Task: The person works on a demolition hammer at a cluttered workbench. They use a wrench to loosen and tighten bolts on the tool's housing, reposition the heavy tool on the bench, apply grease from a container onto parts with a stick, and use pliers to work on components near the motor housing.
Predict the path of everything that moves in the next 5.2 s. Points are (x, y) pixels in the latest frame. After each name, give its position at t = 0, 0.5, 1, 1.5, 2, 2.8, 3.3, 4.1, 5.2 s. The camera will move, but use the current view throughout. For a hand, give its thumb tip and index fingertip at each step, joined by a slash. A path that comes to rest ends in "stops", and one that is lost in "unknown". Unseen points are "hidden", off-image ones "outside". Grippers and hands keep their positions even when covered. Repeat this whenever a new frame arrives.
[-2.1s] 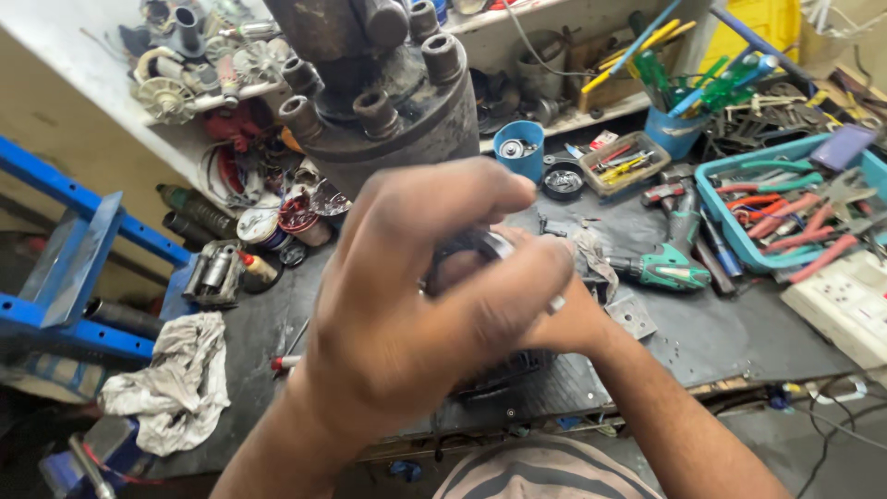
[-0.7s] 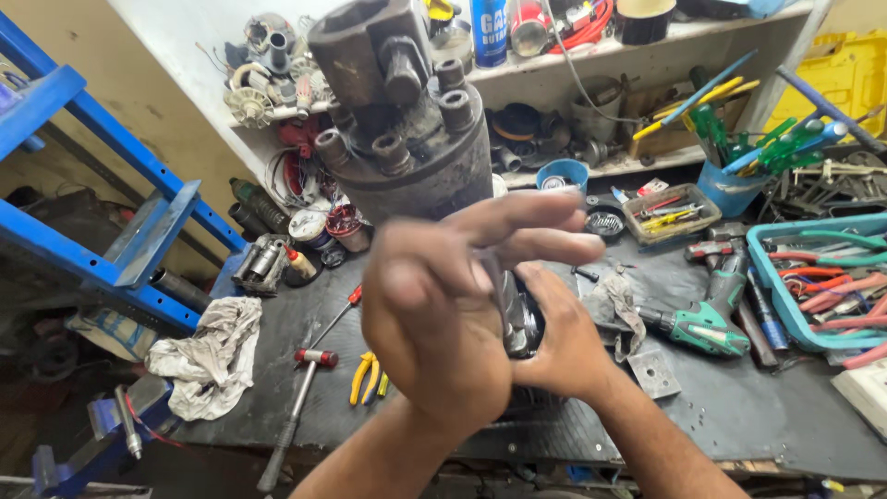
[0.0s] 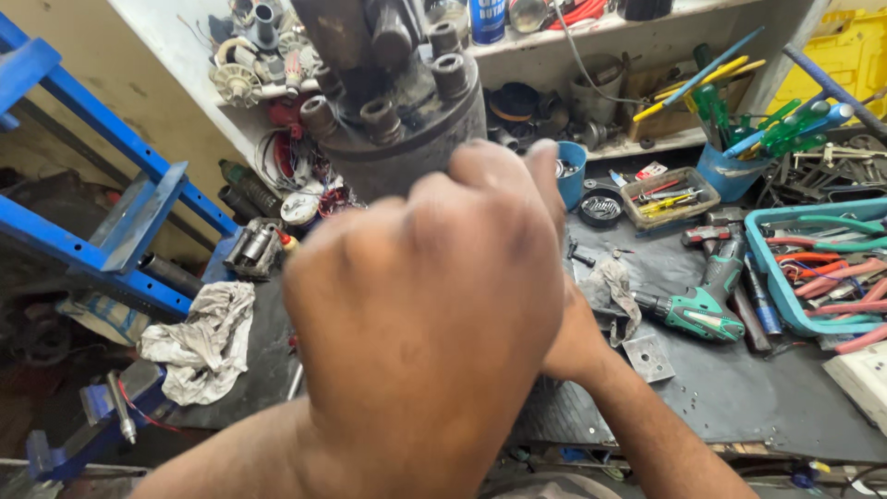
demolition hammer: (409, 173) (415, 139) (400, 192) (418, 182) (430, 193) (412, 153) (468, 379) (442, 224) (449, 149)
silver hex key: hidden hidden hidden hidden hidden hidden hidden (523, 414) (453, 286)
left hand: (535, 160)/(473, 221) (595, 259)/(524, 252) (476, 288)/(529, 261) (550, 224)/(588, 278) (624, 416)/(529, 347) (527, 170)/(519, 224) (584, 262)/(515, 253) (499, 309)/(571, 389) (400, 237)/(480, 262)
right hand: (486, 334)/(499, 266) (480, 349)/(498, 262) (481, 335)/(495, 255) (473, 360)/(486, 268) (487, 344)/(497, 261) (480, 351)/(491, 262) (491, 350)/(499, 300) (491, 354)/(503, 277) (490, 339)/(511, 259)

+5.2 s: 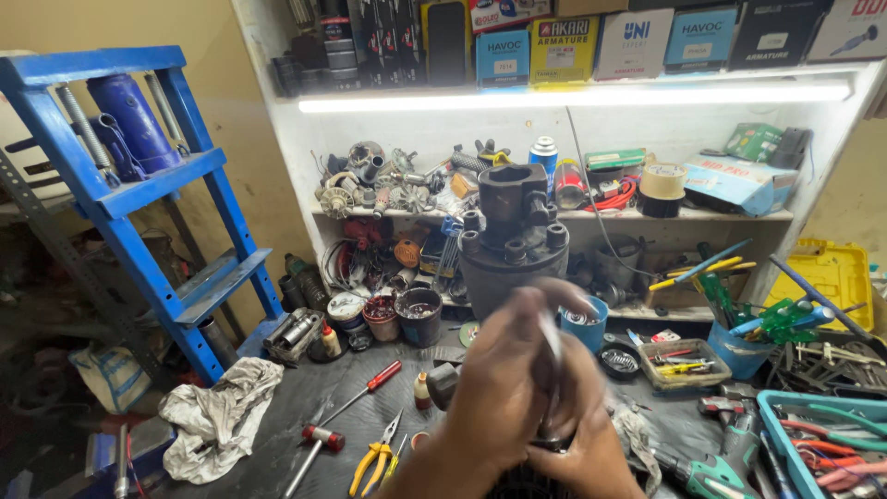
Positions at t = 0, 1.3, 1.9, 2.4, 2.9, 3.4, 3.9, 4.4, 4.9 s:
demolition hammer: (510, 280) (514, 311) (513, 307) (513, 284) (512, 300) (499, 274) (505, 273) (495, 279) (506, 288)
silver hex key: (552, 353) hidden hidden hidden hidden (552, 325) (561, 338) (571, 352) hidden
left hand: (524, 314)/(570, 342) (592, 356)/(593, 341) (629, 399)/(586, 389) (631, 373)/(583, 373) (629, 343)/(606, 375) (527, 275)/(577, 255) (634, 356)/(575, 338) (539, 306)/(570, 312) (653, 317)/(590, 335)
right hand: (525, 452)/(548, 381) (528, 447)/(546, 387) (532, 462)/(554, 384) (526, 460)/(541, 402) (524, 446)/(541, 389) (521, 433)/(548, 356) (516, 446)/(543, 385) (519, 444)/(537, 374) (522, 441)/(534, 388)

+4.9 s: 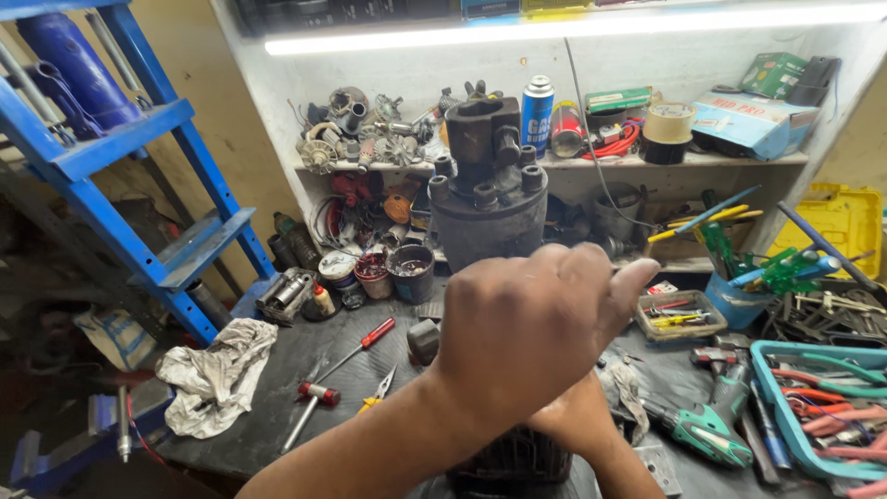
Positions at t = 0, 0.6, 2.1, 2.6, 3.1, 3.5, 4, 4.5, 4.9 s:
demolition hammer: (492, 247) (498, 271) (482, 281) (475, 283) (471, 283) (471, 283) (494, 294) (504, 310) (484, 299)
silver hex key: hidden hidden (515, 333) (584, 372) (620, 339) (584, 350) (539, 365) (415, 363) (371, 362)
left hand: (641, 286)/(571, 306) (562, 371)/(536, 384) (565, 323)/(599, 364) (579, 336)/(632, 283) (629, 329)/(640, 264) (662, 329)/(629, 317) (493, 408)/(476, 413) (367, 409)/(368, 367) (408, 369)/(406, 316)
right hand: (507, 402)/(521, 349) (506, 403)/(527, 349) (504, 425)/(532, 351) (503, 417)/(525, 343) (510, 413)/(528, 352) (515, 413)/(532, 345) (505, 424)/(538, 331) (522, 430)/(544, 339) (489, 357)/(582, 252)

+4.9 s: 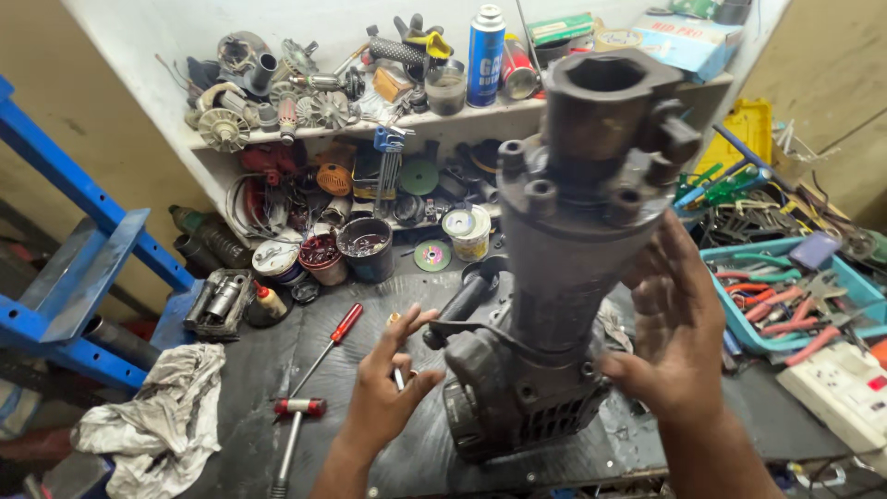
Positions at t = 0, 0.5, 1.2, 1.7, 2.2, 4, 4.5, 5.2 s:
demolition hammer: (557, 284) (579, 343) (623, 288) (585, 206) (599, 218) hidden hidden (480, 380)
silver hex key: (398, 371) (398, 384) (463, 440) (478, 425) (492, 410) hidden (487, 290) (486, 296)
dark socket-head bolt: (569, 296) (569, 296) (569, 296) (569, 296) (569, 296) (569, 296) (569, 296) (570, 271)
left hand: (444, 368)/(421, 309) (435, 376)/(431, 340) (500, 427)/(513, 400) (538, 403)/(545, 377) (541, 384)/(489, 345) (475, 294)/(477, 289) (543, 258)/(547, 263) (548, 263)/(551, 255)
right hand: (601, 354)/(656, 211) (540, 323)/(709, 305) (714, 247)/(730, 203) (594, 156)/(609, 106) (632, 164)/(585, 110) unknown

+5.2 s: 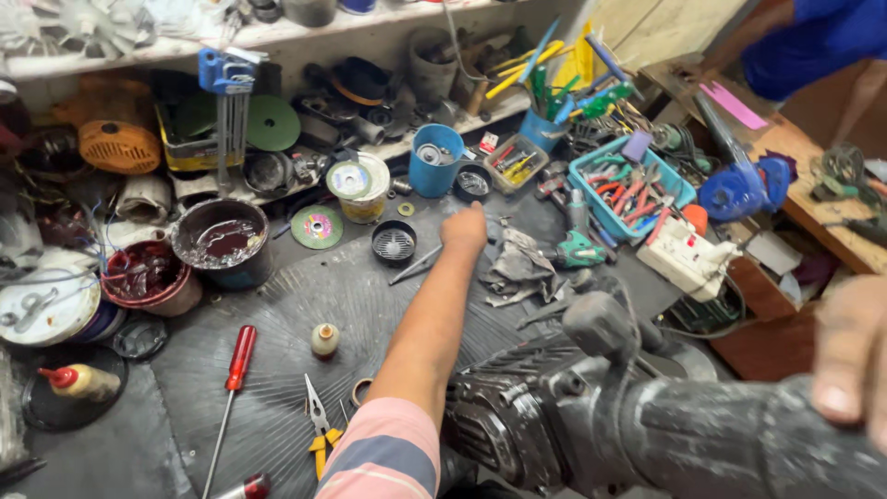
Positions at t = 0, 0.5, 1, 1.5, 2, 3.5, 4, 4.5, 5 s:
demolition hammer: (679, 437) (862, 471) (861, 450) outside outside outside (880, 386) outside (886, 359)
silver hex key: (417, 263) (502, 263) (555, 461) hidden hidden outside outside outside outside
dark socket-head bolt: (478, 208) (576, 163) (581, 477) outside hidden hidden outside outside outside
left hand: (480, 211)/(477, 200) (553, 140)/(535, 127) (543, 377)/(508, 368) outside (718, 449)/(728, 439) outside outside outside outside
right hand: outside outside outside/(875, 201) outside outside outside outside outside outside

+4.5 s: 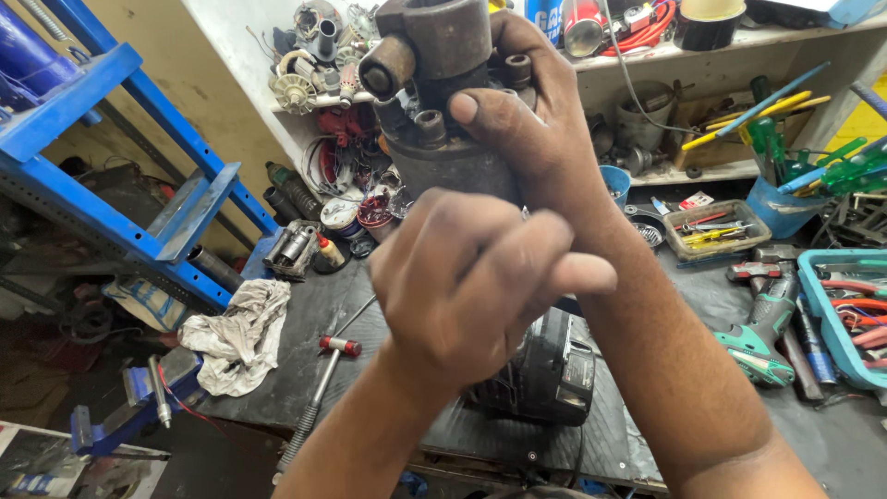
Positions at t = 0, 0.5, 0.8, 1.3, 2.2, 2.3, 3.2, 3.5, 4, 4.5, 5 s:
demolition hammer: (464, 180) (456, 173) (447, 190) (458, 183) (455, 211) (446, 210) (477, 243) (453, 225) (438, 245) (459, 247) (467, 249)
silver hex key: (497, 292) (491, 327) (486, 349) (509, 287) (457, 265) (458, 256) (472, 312) (450, 293) (681, 280) (584, 105) (554, 328)
dark socket-head bolt: (514, 340) (512, 346) (512, 349) hidden hidden hidden (512, 359) stops
left hand: (607, 277)/(543, 230) (565, 250)/(527, 258) (491, 283)/(510, 320) (419, 236)/(496, 238) (483, 259)/(530, 292) (507, 258)/(530, 286) (446, 269)/(478, 179) (424, 266)/(431, 161) (456, 304)/(305, 137) (492, 274)/(414, 143) (498, 301)/(443, 162)
right hand: (467, 108)/(455, 56) (470, 99)/(456, 40) (468, 110)/(456, 55) (459, 129)/(445, 51) (457, 143)/(445, 71) (458, 144)/(448, 73) (480, 127)/(469, 61) (499, 347)/(515, 218) (630, 309)/(664, 304) (584, 187)/(579, 173) (615, 314)/(595, 294)

